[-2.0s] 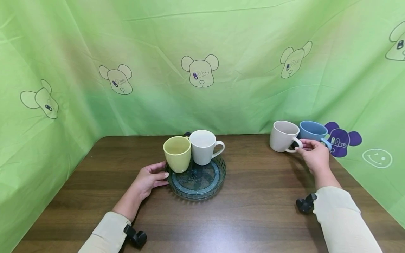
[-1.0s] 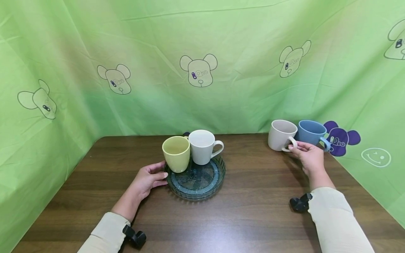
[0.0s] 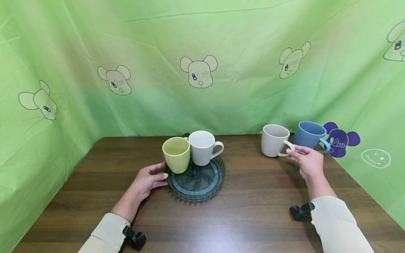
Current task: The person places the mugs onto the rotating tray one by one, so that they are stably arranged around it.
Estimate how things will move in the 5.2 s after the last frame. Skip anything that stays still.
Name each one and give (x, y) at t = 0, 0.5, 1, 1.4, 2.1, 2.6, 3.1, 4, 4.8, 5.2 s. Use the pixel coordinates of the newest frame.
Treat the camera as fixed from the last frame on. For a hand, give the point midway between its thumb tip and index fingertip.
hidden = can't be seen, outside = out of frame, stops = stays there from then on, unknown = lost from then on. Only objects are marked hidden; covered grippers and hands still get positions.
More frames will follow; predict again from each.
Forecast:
beige mug: (275, 141) (273, 140) (269, 140) (267, 140) (261, 142) (255, 144) (250, 147) (242, 149) (236, 150) (233, 150)
yellow-green mug: (177, 155) (177, 155) (176, 156) (176, 156) (175, 158) (175, 160) (175, 161) stops
white mug: (201, 148) (201, 148) (201, 148) (200, 148) (198, 148) (195, 147) (194, 147) (194, 147) (192, 146) (190, 146)
right hand: (299, 148) (298, 148) (294, 149) (292, 149) (289, 152) (283, 154) (279, 157) (273, 159) (268, 160) (264, 159)

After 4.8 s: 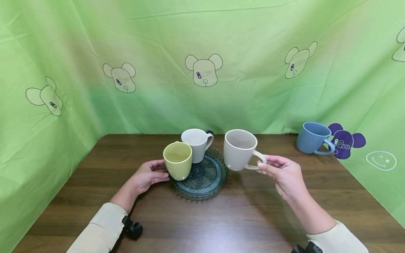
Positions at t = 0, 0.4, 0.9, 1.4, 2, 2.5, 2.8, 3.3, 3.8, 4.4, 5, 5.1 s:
beige mug: (240, 150) (237, 149) (231, 147) (226, 146) (221, 146) (216, 149) (214, 152) (214, 152) (212, 150) (210, 148) stops
yellow-green mug: (178, 160) (178, 161) (178, 162) (179, 164) (179, 164) (179, 164) (178, 165) (179, 166) (181, 168) (183, 170) stops
white mug: (195, 145) (194, 145) (193, 144) (192, 144) (191, 144) (191, 144) (189, 143) (189, 144) (186, 143) (183, 144) stops
right hand: (271, 160) (268, 159) (260, 158) (253, 157) (247, 155) (242, 158) (240, 161) (240, 159) (239, 156) (238, 150) (241, 151) (241, 151)

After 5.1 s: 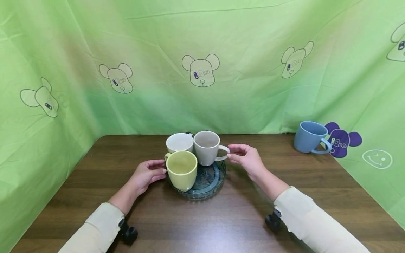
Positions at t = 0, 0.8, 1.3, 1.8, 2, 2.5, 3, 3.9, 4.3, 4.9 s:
right hand: (239, 151) (251, 153) (258, 152) (269, 152) (273, 151) (280, 151) (288, 149) (306, 149) (313, 147) (325, 144)

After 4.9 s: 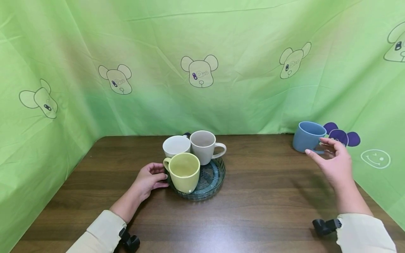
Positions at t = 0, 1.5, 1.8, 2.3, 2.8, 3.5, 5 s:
right hand: (323, 144) (335, 144) (335, 144) (332, 144) (332, 144) (329, 145) (325, 148)

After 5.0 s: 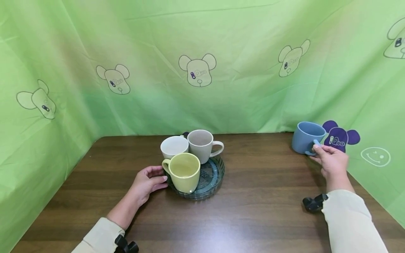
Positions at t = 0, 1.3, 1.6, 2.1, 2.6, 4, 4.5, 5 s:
blue mug: (308, 138) (305, 138) (303, 138) (299, 138) (295, 139) (273, 145) (266, 146) (261, 147)
right hand: (325, 146) (324, 148) (323, 148) (319, 148) (316, 150) (298, 156) (291, 157) (288, 159)

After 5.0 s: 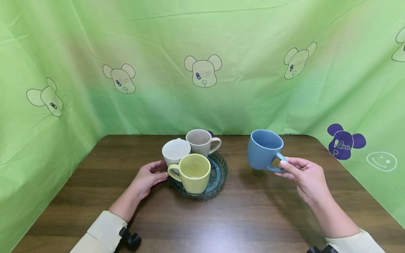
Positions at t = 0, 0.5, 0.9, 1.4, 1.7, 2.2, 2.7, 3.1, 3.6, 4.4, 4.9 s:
beige mug: (199, 143) (199, 143) (198, 142) (197, 142) (196, 142) (195, 141) (194, 141) (193, 142) (192, 141) (190, 142) (189, 141)
blue mug: (265, 149) (261, 149) (258, 150) (253, 152) (251, 152) (245, 152) (239, 149) (231, 147) (225, 148) (218, 148) (215, 149)
yellow-green mug: (194, 174) (195, 173) (196, 173) (197, 174) (198, 174) (199, 173) (202, 173) (202, 173) (203, 173) (206, 172) (206, 172)
white mug: (175, 153) (176, 154) (176, 154) (175, 155) (175, 156) (175, 158) (176, 159) (176, 160) (176, 161) stops
left hand: (177, 169) (178, 169) (178, 170) (179, 172) (179, 173) (180, 173) (181, 174) (180, 175) (179, 174) (180, 178) (180, 178)
right hand: (292, 162) (289, 161) (286, 162) (282, 164) (280, 164) (275, 164) (266, 161) (257, 157) (248, 159) (240, 161) (237, 162)

